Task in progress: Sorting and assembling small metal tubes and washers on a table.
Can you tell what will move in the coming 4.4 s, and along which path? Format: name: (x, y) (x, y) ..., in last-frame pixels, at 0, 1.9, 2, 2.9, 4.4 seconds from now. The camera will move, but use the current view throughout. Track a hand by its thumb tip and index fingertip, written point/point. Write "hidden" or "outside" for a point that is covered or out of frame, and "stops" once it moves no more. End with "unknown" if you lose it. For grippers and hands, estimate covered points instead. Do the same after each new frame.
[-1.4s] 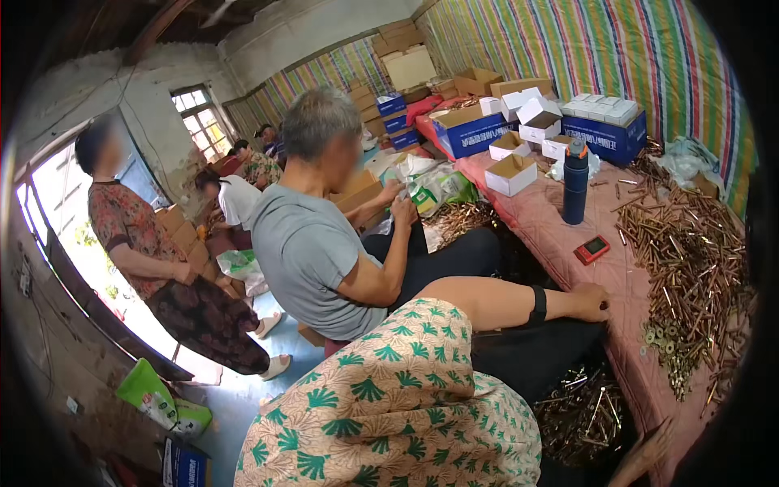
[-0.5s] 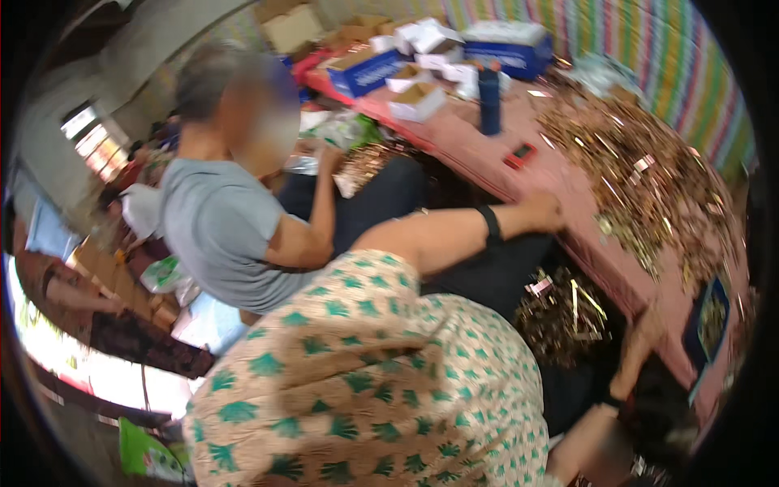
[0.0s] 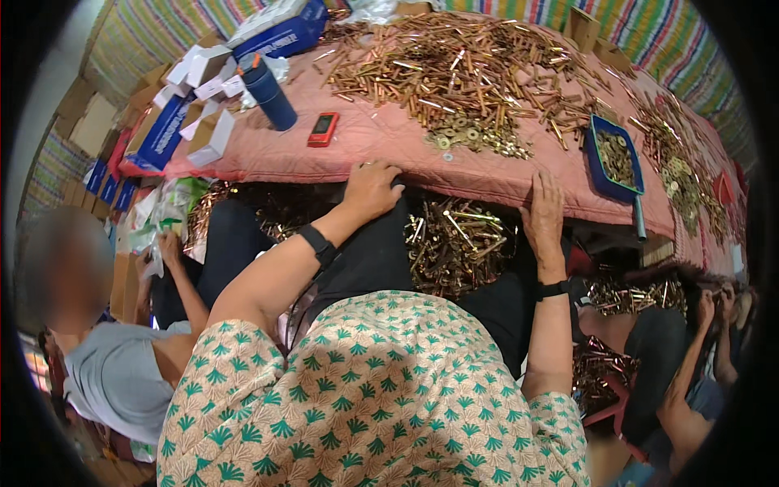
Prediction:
left hand: (400, 189)/(399, 172) (400, 185)/(383, 164) (399, 185)/(384, 164) (398, 184)/(384, 165) (430, 273)/(462, 242)
right hand: (528, 209)/(538, 173) (538, 254)/(551, 241) unknown

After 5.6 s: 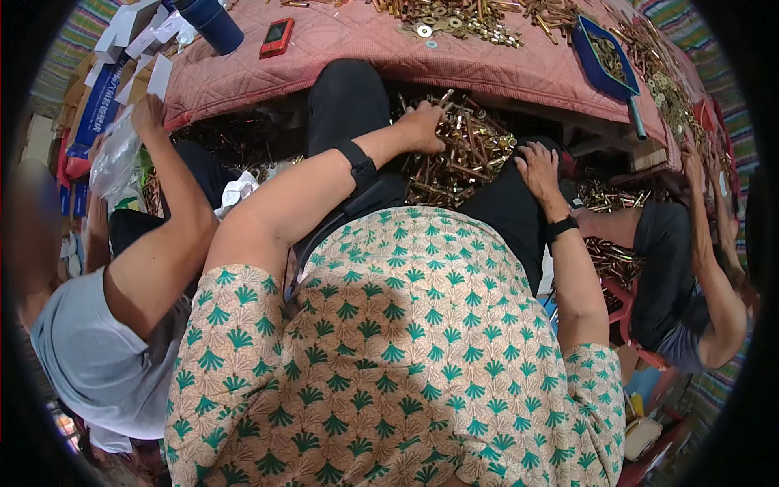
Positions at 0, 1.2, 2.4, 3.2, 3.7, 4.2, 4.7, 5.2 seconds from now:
brass anchor bolt: (446, 99) (472, 123) hidden hidden hidden hidden hidden hidden
left hand: (441, 148)/(440, 115) (464, 151)/(470, 131) (401, 79)/(394, 67) (393, 79)/(385, 67) (393, 81)/(383, 70) (392, 79)/(381, 66) outside outside
right hand: (518, 162)/(524, 148) (519, 158)/(523, 146) (524, 150)/(528, 147) (513, 151)/(516, 147) (513, 155)/(519, 156) (513, 155)/(518, 154) (513, 160)/(519, 163) (513, 162)/(521, 165)

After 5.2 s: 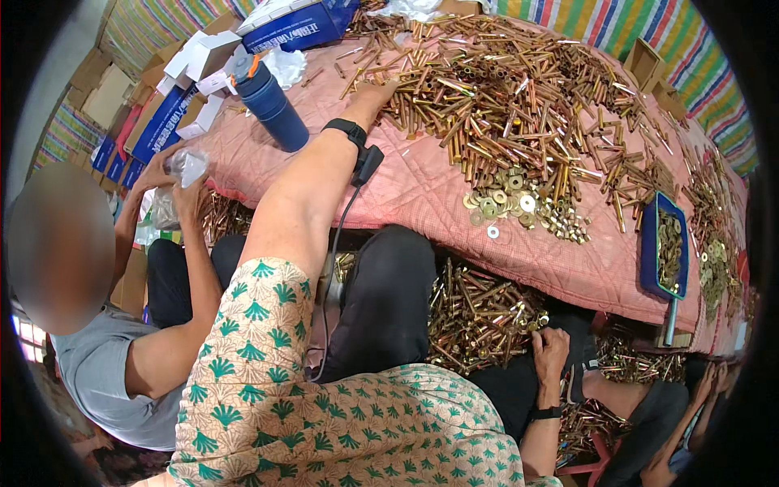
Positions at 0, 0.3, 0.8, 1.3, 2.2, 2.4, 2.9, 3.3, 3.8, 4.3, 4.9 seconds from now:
bunch of brass tubes and bolts: (402, 88) (396, 81) (406, 82) (419, 86) (471, 107) (483, 129) (491, 147) (472, 156) stops
left hand: (396, 85)/(385, 96) (385, 76)/(358, 80) (398, 78)/(389, 72) (419, 87)/(403, 78) (469, 109)/(457, 81) (480, 125)/(465, 95) (477, 144)/(472, 110) (404, 104)/(407, 98) (400, 109)/(412, 95) (378, 97)/(375, 94) (380, 119)/(381, 114)

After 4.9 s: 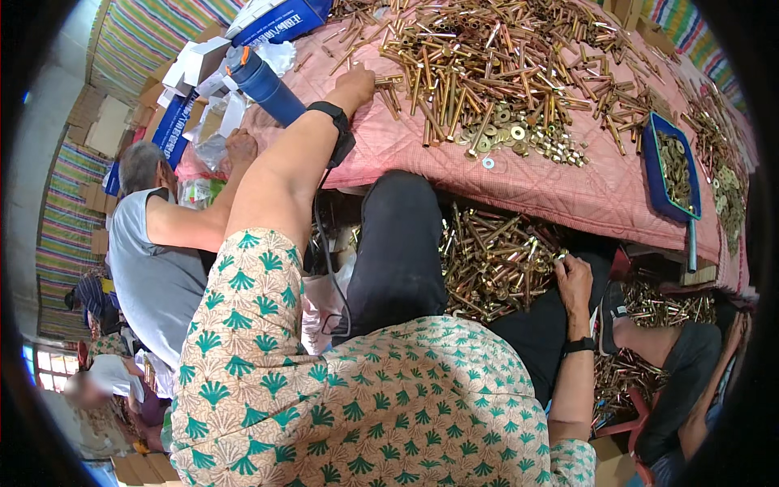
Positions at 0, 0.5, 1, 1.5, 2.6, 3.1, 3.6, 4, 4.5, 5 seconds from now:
bunch of brass tubes and bolts: (446, 95) (446, 95) (470, 86) (455, 102) stops
left hand: (367, 87)/(368, 82) (411, 94)/(405, 94) (457, 92)/(440, 85) (443, 119)/(434, 105) (436, 101)/(434, 110) (380, 96)/(378, 112) (399, 97)/(397, 112) (401, 99)/(403, 110) (382, 92)/(388, 103) (378, 85)/(388, 90)
right hand: (559, 262)/(566, 268) (559, 262)/(565, 267) (558, 261)/(563, 262) (559, 258)/(564, 259) (572, 261)/(577, 259) (557, 263)/(563, 262) (563, 274)/(602, 268) (563, 279)/(589, 266) (560, 279)/(579, 265) (560, 278)/(579, 265)

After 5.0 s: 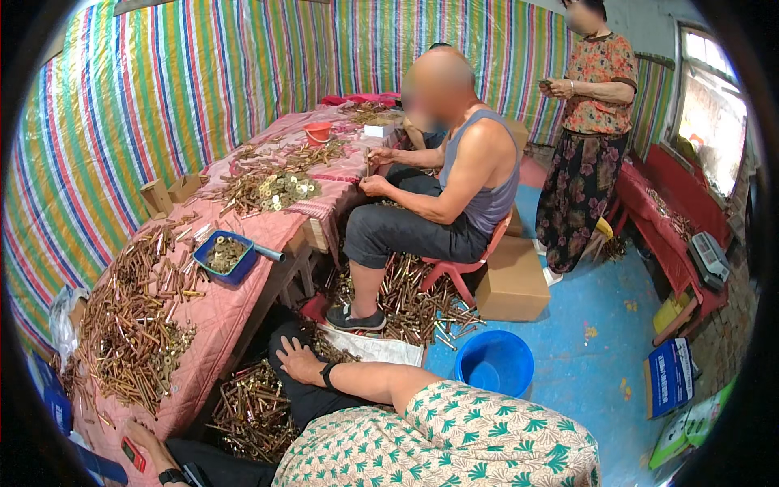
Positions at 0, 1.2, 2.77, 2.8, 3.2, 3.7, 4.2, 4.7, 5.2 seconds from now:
left hand: (126, 416)/(132, 414) (128, 412)/(134, 410) (172, 444)/(152, 421) (184, 462)/(166, 451) outside unknown
right hand: (285, 368)/(280, 351) (286, 367)/(281, 350) (288, 361)/(285, 346) (286, 361)/(283, 347) (291, 358)/(286, 342) stops

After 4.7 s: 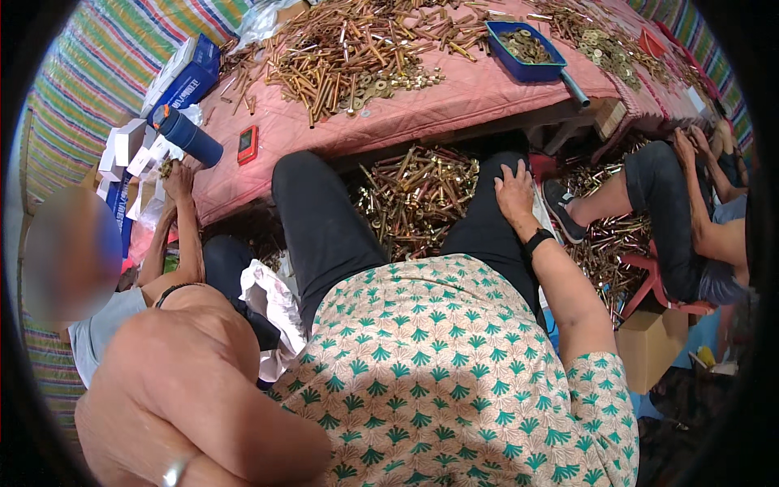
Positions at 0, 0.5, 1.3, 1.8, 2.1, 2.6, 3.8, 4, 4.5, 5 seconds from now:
short brass tube: hidden hidden (294, 143) (375, 119) (393, 134) hidden hidden hidden hidden hidden
long brass bolt: hidden hidden hidden hidden hidden hidden (305, 119) (298, 124) (288, 128) (285, 131)
slim brass bolt: hidden hidden hidden hidden hidden hidden (271, 121) (271, 121) (266, 131) (272, 143)
left hand: (226, 409)/(221, 418) (295, 125)/(295, 115) (299, 124)/(299, 130) (372, 138)/(373, 134) (387, 144)/(388, 139) (318, 101)/(314, 96) (293, 106)/(285, 107) (284, 114)/(279, 116) (274, 128)/(272, 124) (273, 160)/(267, 153)
right hand: (498, 181)/(506, 165) (496, 179)/(503, 163) (502, 179)/(507, 163) (435, 143)/(436, 127) (393, 130)/(389, 131) (419, 77)/(426, 75) (417, 84)/(420, 81) stops

